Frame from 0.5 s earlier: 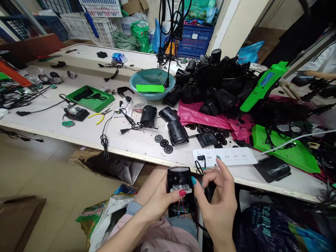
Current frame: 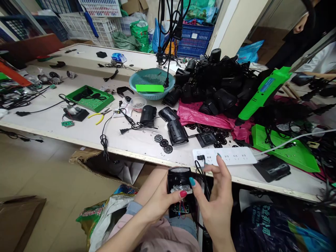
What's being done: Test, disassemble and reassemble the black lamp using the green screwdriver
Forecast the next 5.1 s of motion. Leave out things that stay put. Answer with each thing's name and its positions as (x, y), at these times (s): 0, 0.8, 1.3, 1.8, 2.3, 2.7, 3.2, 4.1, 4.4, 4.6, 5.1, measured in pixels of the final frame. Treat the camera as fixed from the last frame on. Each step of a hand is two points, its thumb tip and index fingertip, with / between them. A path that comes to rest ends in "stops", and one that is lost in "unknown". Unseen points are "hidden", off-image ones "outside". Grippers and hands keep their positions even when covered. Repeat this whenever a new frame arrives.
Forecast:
black lamp housing half: (180, 183) (184, 186) (184, 185) (183, 182) (183, 183) (182, 184) (179, 180) (180, 179) (146, 152) (141, 146) (142, 141)
lamp motor assembly with circuit board and cord: (181, 190) (182, 194) (183, 193) (182, 190) (183, 191) (182, 191) (180, 186) (179, 184) (194, 161) (185, 161) (178, 161)
left hand: (187, 190)/(185, 171) (192, 204)/(185, 162) (193, 204)/(186, 162) (186, 194)/(185, 162) (188, 201)/(185, 165) (184, 197)/(185, 165) (171, 172)/(181, 162) (167, 161)/(175, 163) (138, 140)/(143, 141) (137, 134)/(133, 130) (176, 168)/(175, 156)
right hand: (195, 180)/(216, 157) (210, 199)/(198, 202) (210, 198)/(199, 197) (199, 192)/(193, 190) (196, 190)/(194, 193) (196, 190)/(194, 191) (190, 187)/(191, 190) (187, 187)/(186, 191) (200, 162)/(199, 168) (191, 158)/(191, 165) (186, 162)/(186, 170)

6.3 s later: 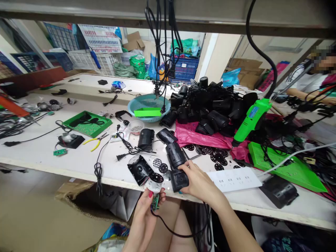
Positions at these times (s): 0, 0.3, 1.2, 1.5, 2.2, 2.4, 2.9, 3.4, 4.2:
lamp motor assembly with circuit board and cord: (154, 185) (157, 187) (174, 186) (172, 186) (197, 188) (196, 197) (213, 218) (205, 221) (200, 218)
green electric screwdriver: (251, 121) (251, 121) (240, 122) (246, 148) (330, 208) (323, 185) hidden hidden hidden
black square base plate: (179, 179) (173, 176) (183, 179) stops
left hand: (153, 192)/(156, 186) (155, 193)/(152, 184) (176, 193)/(172, 173) (169, 185)/(171, 178) (202, 203)/(201, 173) (203, 208)/(206, 179) (213, 220)/(212, 201) (199, 220)/(206, 204) (197, 223)/(201, 201)
right hand: (184, 188)/(178, 170) (176, 186)/(175, 166) (234, 124)/(234, 121) (263, 146)/(236, 141) (250, 179)/(245, 172) (256, 163)/(253, 158) outside/(331, 211) outside outside/(328, 243)

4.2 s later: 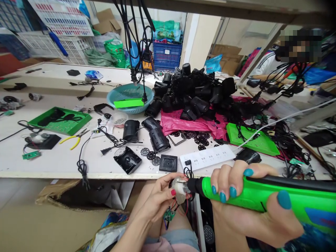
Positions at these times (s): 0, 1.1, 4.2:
lamp motor assembly with circuit board and cord: (180, 189) (181, 188) (182, 197)
green electric screwdriver: (268, 198) (267, 190) hidden
left hand: (177, 193)/(182, 176) (179, 191)/(183, 175) (186, 201)/(189, 184)
right hand: (282, 195)/(255, 179) (291, 190)/(260, 172) unknown

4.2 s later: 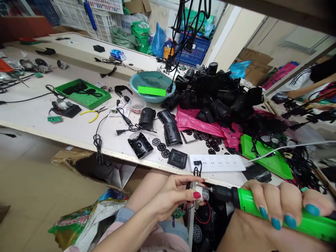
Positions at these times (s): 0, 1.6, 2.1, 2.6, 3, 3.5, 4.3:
lamp motor assembly with circuit board and cord: (197, 193) (194, 185) (194, 186) (174, 173) (178, 172) stops
green electric screwdriver: hidden hidden (287, 213) (260, 141) (269, 125) stops
left hand: (203, 198)/(204, 182) (193, 184)/(197, 175) (193, 185)/(197, 177) (181, 181)/(178, 167) (180, 178)/(180, 162) (178, 177)/(179, 163) (179, 181)/(179, 160)

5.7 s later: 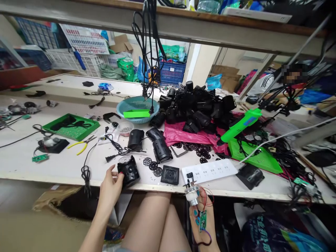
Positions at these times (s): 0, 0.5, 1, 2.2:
black lamp housing half: (129, 172) (177, 186) (184, 184) (181, 184)
lamp motor assembly with circuit board and cord: (192, 195) (194, 192) (185, 187) (181, 188)
left hand: (122, 172)/(116, 166) (173, 175)/(178, 171) (172, 171)/(177, 164) (185, 182)/(177, 166)
right hand: (198, 191)/(193, 188) (204, 189)/(203, 192) (197, 185)/(194, 190) (195, 190)/(191, 194)

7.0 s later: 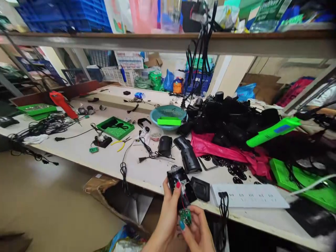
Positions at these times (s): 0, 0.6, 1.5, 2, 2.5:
black lamp housing half: (181, 186) (189, 193) (205, 199) (190, 188) (180, 181)
lamp motor assembly with circuit board and cord: (182, 187) (189, 194) (205, 200) (191, 190) (180, 182)
left hand: (177, 181)/(172, 174) (190, 197)/(183, 178) (210, 200)/(197, 182) unknown
right hand: (183, 220)/(186, 210) (211, 225)/(208, 210) (310, 251)/(296, 244) unknown

